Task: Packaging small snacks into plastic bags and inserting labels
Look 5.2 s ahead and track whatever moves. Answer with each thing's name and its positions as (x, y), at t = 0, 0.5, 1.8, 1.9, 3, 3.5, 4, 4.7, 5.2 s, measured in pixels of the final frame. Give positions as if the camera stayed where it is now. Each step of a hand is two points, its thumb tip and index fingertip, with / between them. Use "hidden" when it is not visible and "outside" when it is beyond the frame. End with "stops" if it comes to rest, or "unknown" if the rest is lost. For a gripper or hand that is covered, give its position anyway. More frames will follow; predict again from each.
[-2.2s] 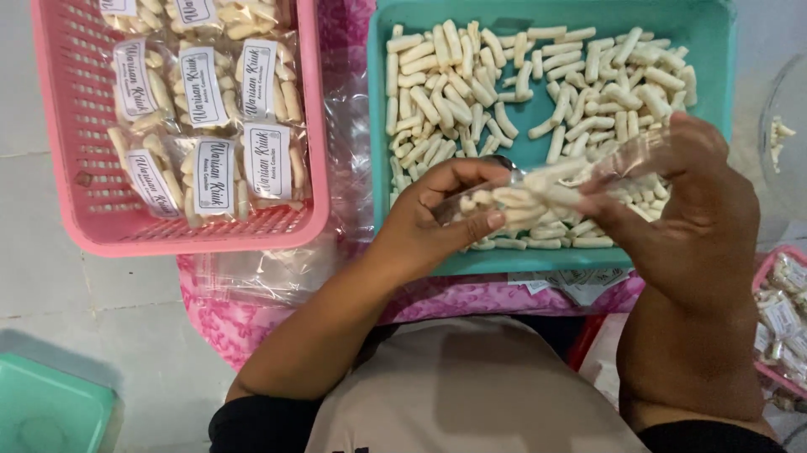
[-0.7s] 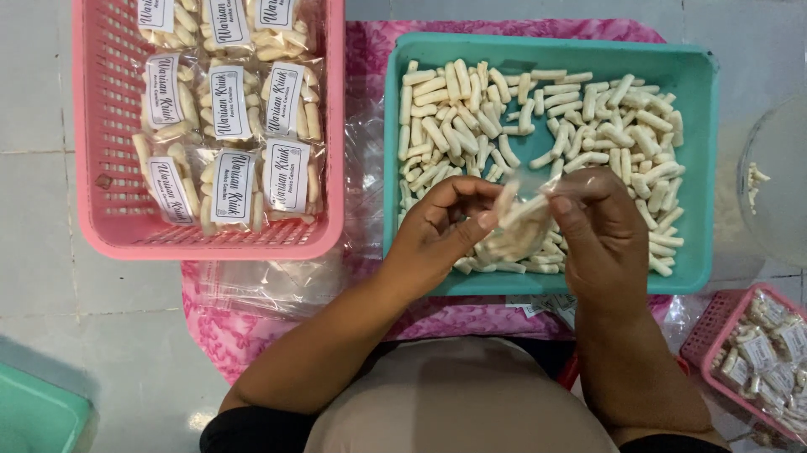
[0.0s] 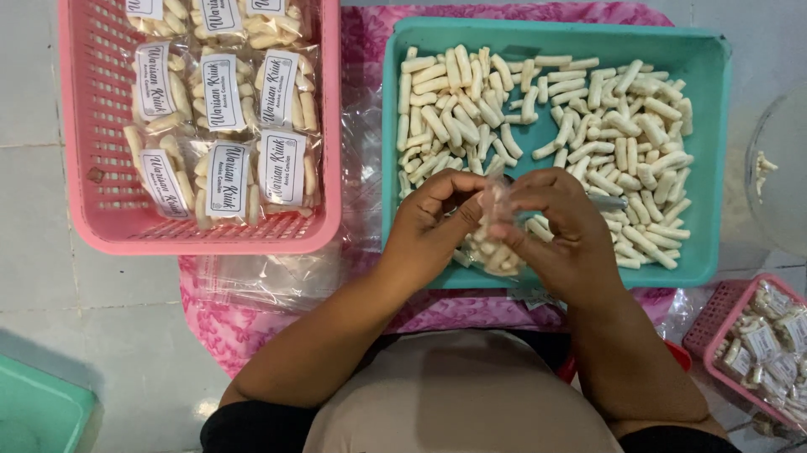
clear plastic bag of snack sticks: (496, 232) (495, 232) (493, 229) (494, 230) (507, 214) (506, 220) (504, 217) (495, 204) (503, 217)
left hand: (484, 197)/(490, 188) (492, 202)/(492, 183) (488, 196)/(495, 176) (491, 196)/(493, 163) (505, 216)/(503, 182) (504, 214)/(503, 182) (506, 215)/(501, 178) stops
right hand: (496, 225)/(503, 209) (510, 216)/(511, 204) (509, 216)/(508, 200) (507, 216)/(505, 200) (500, 246)/(509, 202) (508, 236)/(513, 211) (516, 238)/(517, 203) (513, 233)/(514, 190) (513, 222)/(519, 189)

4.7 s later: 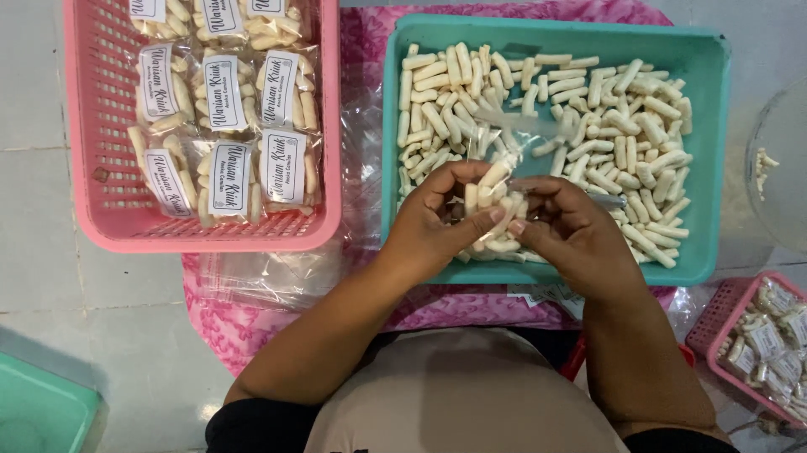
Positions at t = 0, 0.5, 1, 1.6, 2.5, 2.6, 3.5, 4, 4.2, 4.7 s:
clear plastic bag of snack sticks: (496, 201) (504, 214) (502, 225) (503, 231) (524, 258) (528, 270) (463, 383) (387, 333) (387, 344) (424, 327)
left hand: (504, 211)/(495, 169) (504, 209)/(499, 173) (494, 202)/(496, 162) (504, 213)/(503, 192) (519, 300)/(536, 258) (521, 312)/(540, 263) (425, 412)/(462, 370) (386, 372)/(393, 326) (387, 379)/(378, 354) (429, 358)/(431, 317)
right hand: (514, 230)/(515, 187) (514, 219)/(520, 186) (510, 219)/(518, 186) (527, 203)/(528, 195) (675, 244)/(678, 214) (687, 271)/(698, 236) (551, 348)/(536, 299) (451, 338)/(437, 329) (506, 303)/(507, 293) (515, 307)/(522, 286)

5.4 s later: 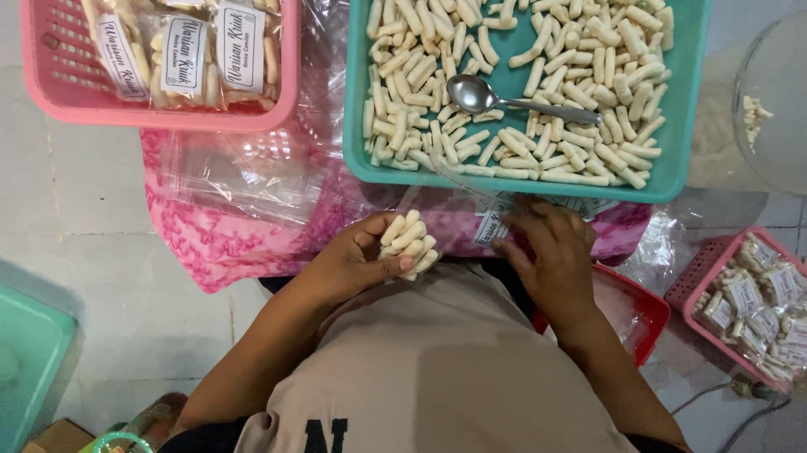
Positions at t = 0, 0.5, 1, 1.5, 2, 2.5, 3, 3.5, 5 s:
clear plastic bag of snack sticks: (416, 235) (428, 230) (437, 240) (432, 246) (437, 256) (437, 270) (438, 275) (432, 277) (440, 266)
white printed paper label: (492, 228) (521, 214) (546, 209) (522, 221) (490, 246) (479, 269) (484, 272) (478, 279) (475, 269)
left hand: (415, 263)/(418, 229) (433, 262)/(428, 225) (430, 273)/(433, 232) (414, 283)/(426, 241) (417, 278)/(423, 249) (420, 280)/(435, 251) (423, 280)/(434, 250) (421, 284)/(431, 254) (423, 278)/(431, 240)
right hand: (497, 241)/(504, 215) (539, 231)/(557, 225) (542, 219)/(544, 200) (543, 224)/(515, 223) (512, 250)/(482, 253) (494, 273)/(467, 269) (506, 282)/(483, 259) (507, 279)/(497, 274) (493, 272)/(463, 256)

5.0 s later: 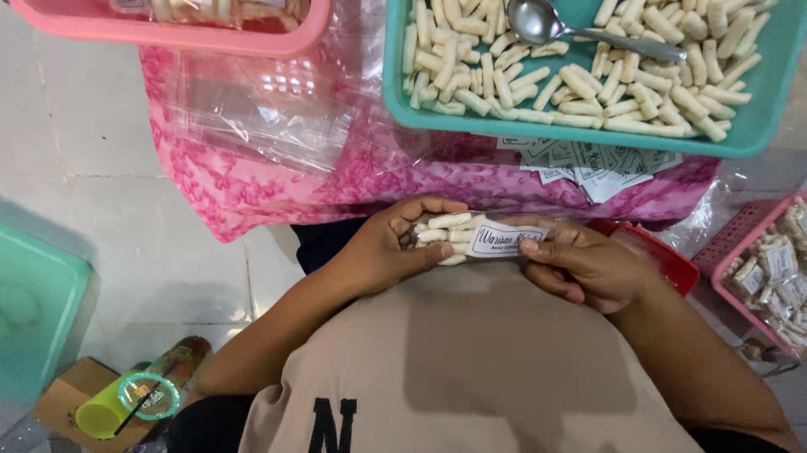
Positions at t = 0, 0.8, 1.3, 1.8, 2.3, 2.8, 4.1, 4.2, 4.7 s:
clear plastic bag of snack sticks: (469, 237) (466, 237) (469, 235) (471, 234) (479, 228) (484, 225) (479, 223) (479, 223) (472, 223)
white printed paper label: (507, 240) (510, 235) (495, 239) (485, 239) (480, 237) (478, 231) (463, 235) stops
left hand: (451, 250)/(461, 207) (442, 254)/(450, 209) (445, 251)/(453, 193) (443, 238)/(456, 196) (447, 229)/(464, 191) (440, 209)/(465, 180) (461, 238)/(468, 200) stops
right hand: (527, 245)/(494, 225) (530, 246)/(507, 213) (520, 253)/(499, 234) (505, 255)/(486, 238) (513, 234)/(515, 217) (526, 232)/(529, 218) (518, 241)/(506, 223) (516, 239)/(502, 220) (514, 239)/(495, 220)

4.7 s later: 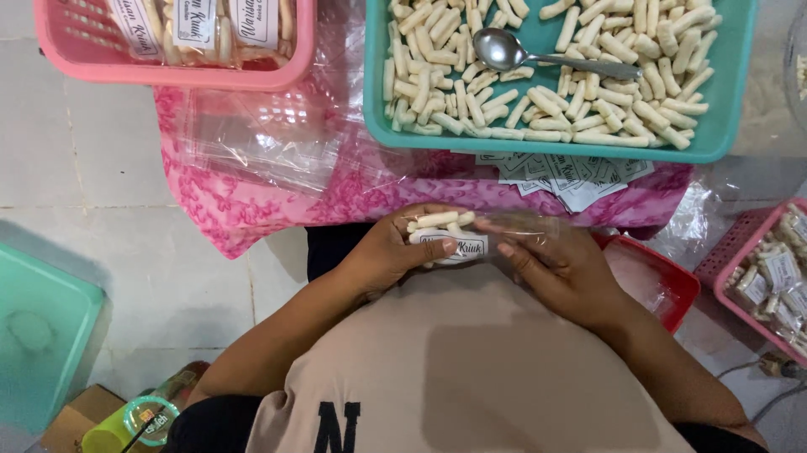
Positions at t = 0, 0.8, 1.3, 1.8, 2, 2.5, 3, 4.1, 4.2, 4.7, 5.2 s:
left hand: (454, 248)/(456, 216) (448, 252)/(449, 209) (448, 257)/(450, 226) (446, 251)/(447, 227) (446, 252)/(449, 226) (441, 248)/(453, 219) (455, 255)/(449, 228) (442, 227)/(449, 218) (443, 223)/(446, 219) (454, 228)/(453, 217) (446, 222)/(447, 215)
right hand: (502, 248)/(483, 232) (479, 246)/(478, 219) (483, 244)/(478, 218) (478, 241)/(479, 219) (474, 248)/(475, 216) (478, 241)/(476, 211) (462, 267)/(461, 224) (469, 253)/(466, 234) (467, 250)/(463, 230) (472, 240)/(470, 211) (479, 225)/(493, 185)

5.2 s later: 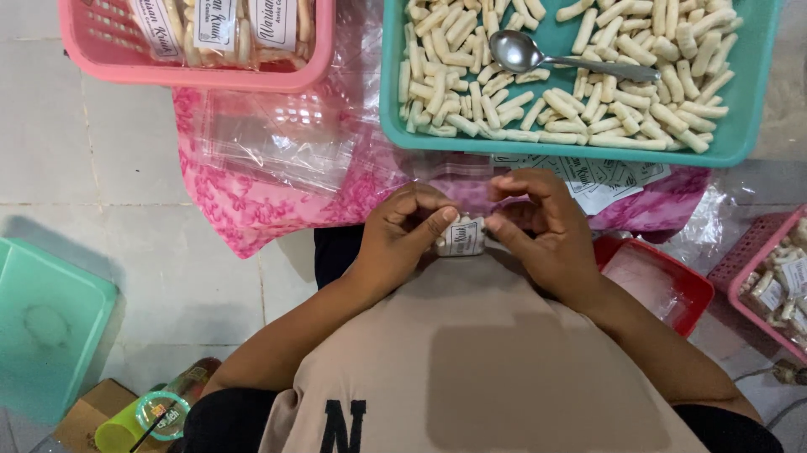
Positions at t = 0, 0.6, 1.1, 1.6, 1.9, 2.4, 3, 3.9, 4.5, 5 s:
clear plastic bag of snack sticks: (462, 226) (461, 225) (433, 196) (409, 186) (408, 185) (413, 186) (432, 177) (463, 172) (466, 162) (473, 166)
white printed paper label: (462, 237) (463, 235) (437, 211) (410, 202) (411, 200) (416, 201) (435, 193) (464, 186) (466, 178) (473, 183)
metal spoon: (569, 62) (569, 62) (558, 62) (578, 58) (606, 59) (594, 49) (624, 42) (632, 42) (657, 26) (673, 23)
spoonful of white snack sticks: hidden hidden hidden hidden hidden (502, 66) (532, 60) (537, 81) (561, 59) (546, 89)
left hand: (455, 217)/(456, 210) (443, 210)/(458, 205) (435, 225)/(442, 186) (412, 225)/(414, 174) (410, 224)/(413, 177) (414, 224)/(418, 178) (428, 219)/(432, 165) (451, 207)/(453, 153) (451, 198)/(454, 140) (459, 200)/(470, 142)
right hand: (488, 220)/(503, 181) (502, 209)/(515, 173) (600, 90)/(598, 77) (609, 85)/(617, 67) (651, 75)/(655, 56) (638, 37)/outside outside outside outside outside

